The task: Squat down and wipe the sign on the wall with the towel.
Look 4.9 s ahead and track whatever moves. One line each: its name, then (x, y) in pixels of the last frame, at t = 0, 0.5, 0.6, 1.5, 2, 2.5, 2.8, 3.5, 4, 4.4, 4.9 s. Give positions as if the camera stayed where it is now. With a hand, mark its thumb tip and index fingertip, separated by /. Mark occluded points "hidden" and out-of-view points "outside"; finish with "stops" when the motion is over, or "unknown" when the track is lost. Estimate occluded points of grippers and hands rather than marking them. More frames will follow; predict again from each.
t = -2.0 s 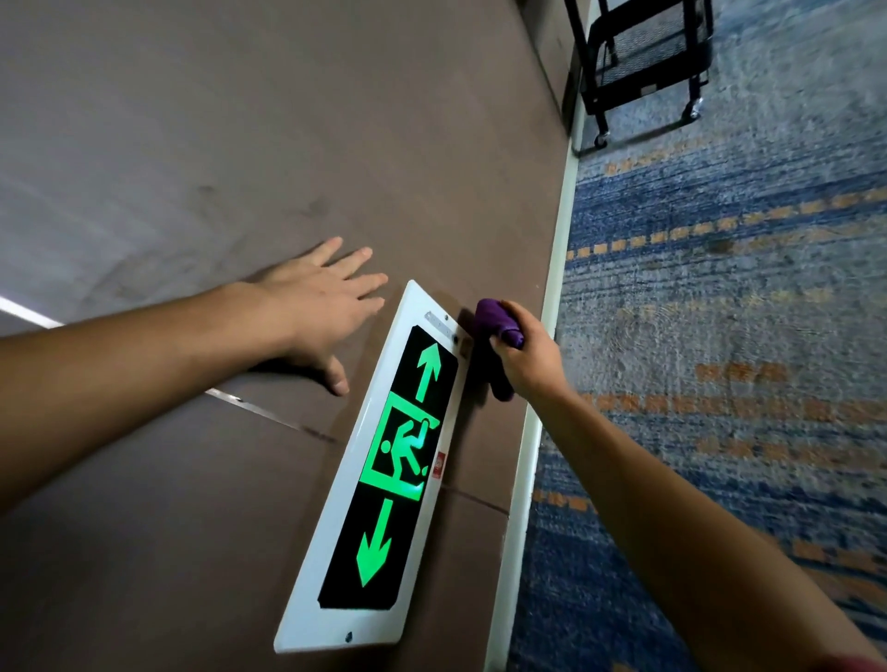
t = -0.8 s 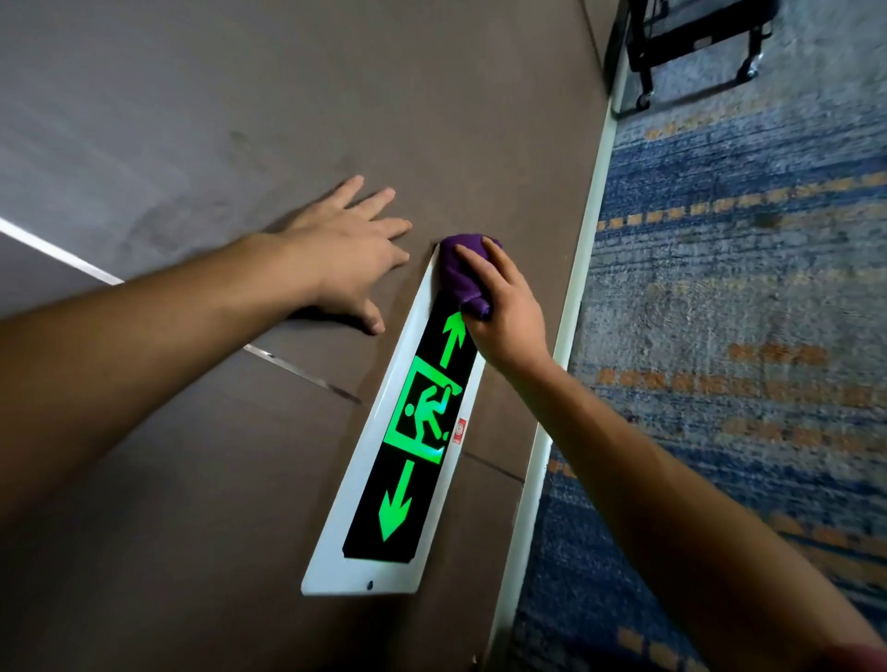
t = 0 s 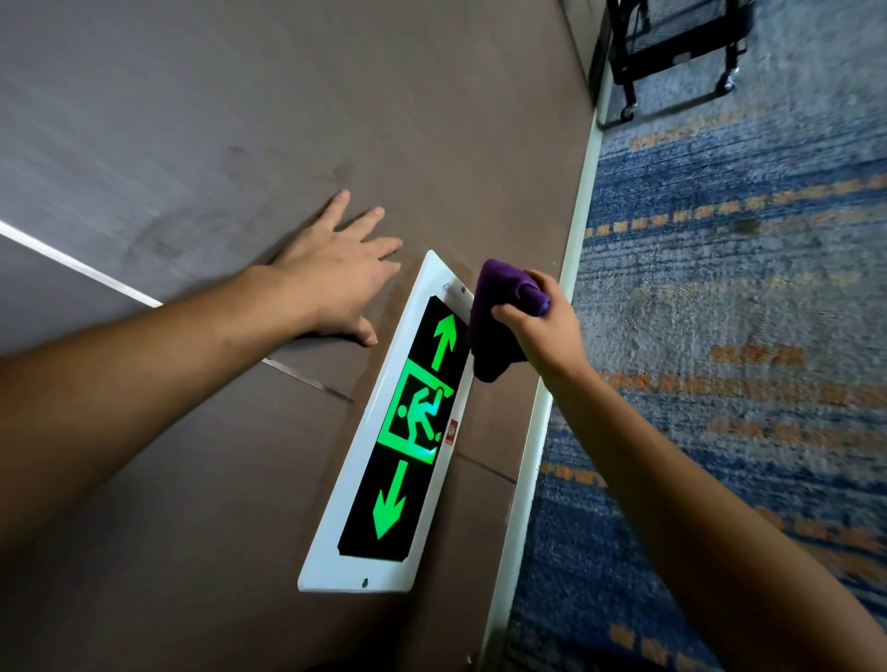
purple towel: (500, 314) (468, 293) (466, 293) (403, 535) (495, 402) (470, 318) (445, 326) (381, 523) (410, 580) (495, 383) (431, 297)
left hand: (380, 338)/(398, 254) (379, 341)/(399, 257) (380, 339)/(397, 256) (343, 392)/(368, 309) (341, 399)/(364, 316) (353, 399)/(370, 314) (356, 397)/(373, 317) (328, 422)/(358, 334) (324, 434)/(353, 335) (339, 415)/(347, 335) (348, 402)/(368, 315)
right hand: (496, 318)/(517, 282) (462, 318)/(484, 272) (461, 319)/(476, 272) (397, 589)/(395, 507) (492, 431)/(497, 371) (460, 337)/(475, 300) (438, 348)/(448, 302) (381, 570)/(372, 498) (409, 623)/(398, 561) (489, 398)/(494, 350) (427, 322)/(435, 265)

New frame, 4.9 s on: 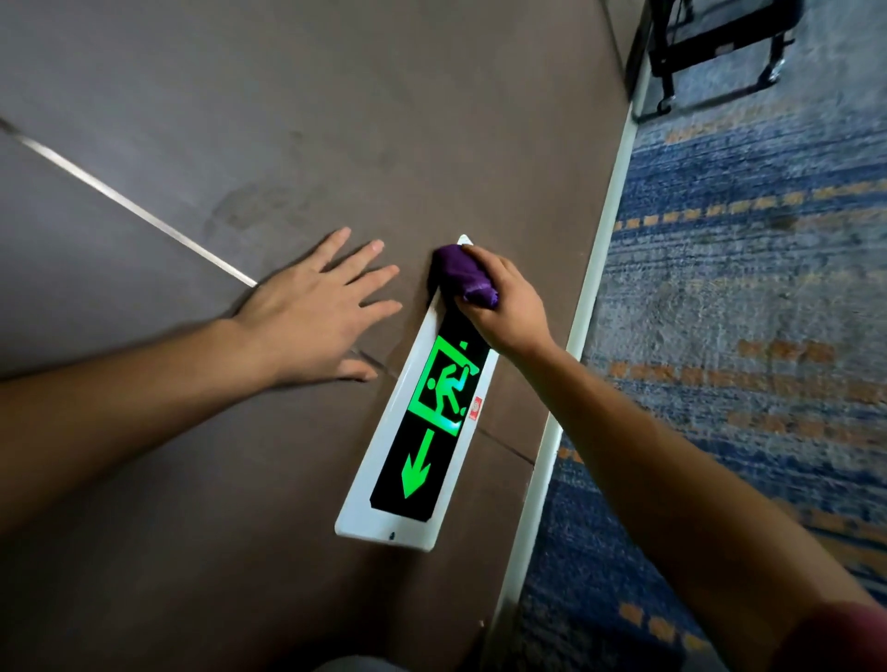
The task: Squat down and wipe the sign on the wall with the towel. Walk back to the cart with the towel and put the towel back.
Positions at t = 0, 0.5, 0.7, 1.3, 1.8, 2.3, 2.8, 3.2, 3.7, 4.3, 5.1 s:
purple towel: (463, 277) (495, 349) (477, 407) (423, 530) (386, 491) (480, 489) (477, 290) (497, 395) (577, 390) (609, 443) hidden
left hand: (385, 367)/(405, 290) (384, 367)/(402, 295) (381, 367)/(401, 294) (374, 380)/(402, 320) (373, 380)/(404, 320) (375, 381)/(405, 322) (380, 378)/(409, 318) (410, 357)/(422, 292) (545, 393)/(545, 367) (575, 407)/(567, 389) unknown
right hand: (458, 300)/(468, 247) (483, 357)/(493, 316) (462, 421)/(476, 371) (414, 568)/(419, 490) (380, 538)/(381, 461) (473, 514)/(472, 460) (466, 310)/(480, 263) (483, 392)/(477, 351) (659, 326)/(582, 315) (663, 418)/(687, 366) unknown

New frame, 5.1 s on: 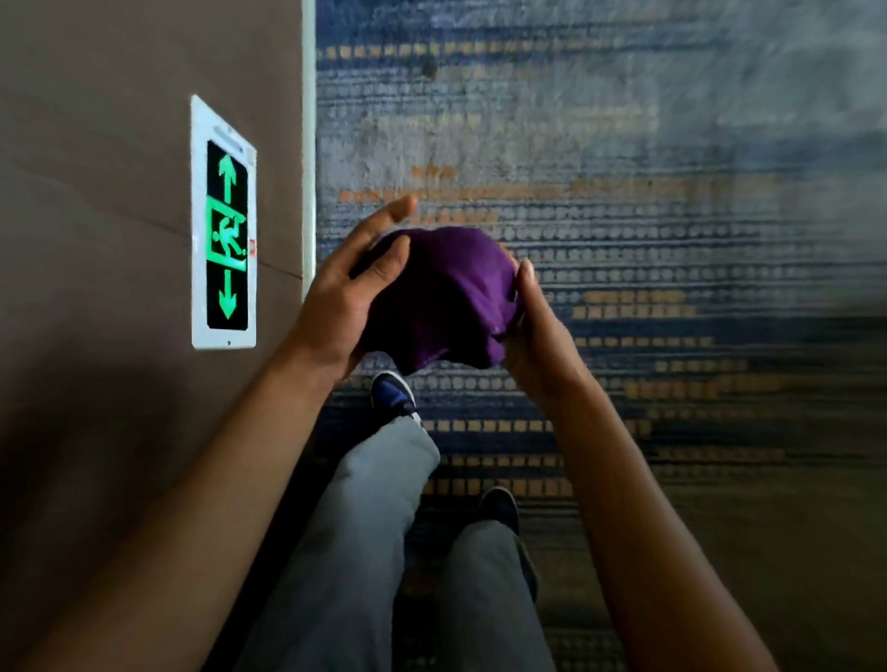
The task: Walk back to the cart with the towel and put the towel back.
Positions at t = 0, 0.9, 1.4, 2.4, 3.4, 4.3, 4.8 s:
purple towel: (441, 298) hidden hidden hidden hidden outside outside

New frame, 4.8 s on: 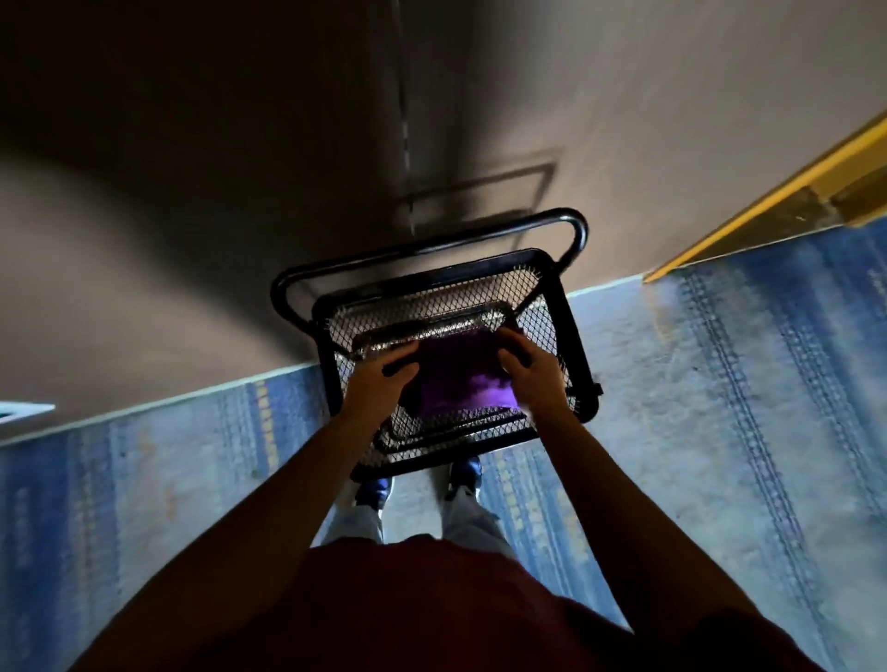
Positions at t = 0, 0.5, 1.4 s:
right hand: (502, 357)/(502, 332) (506, 346)/(503, 318) (525, 320)/(528, 293)

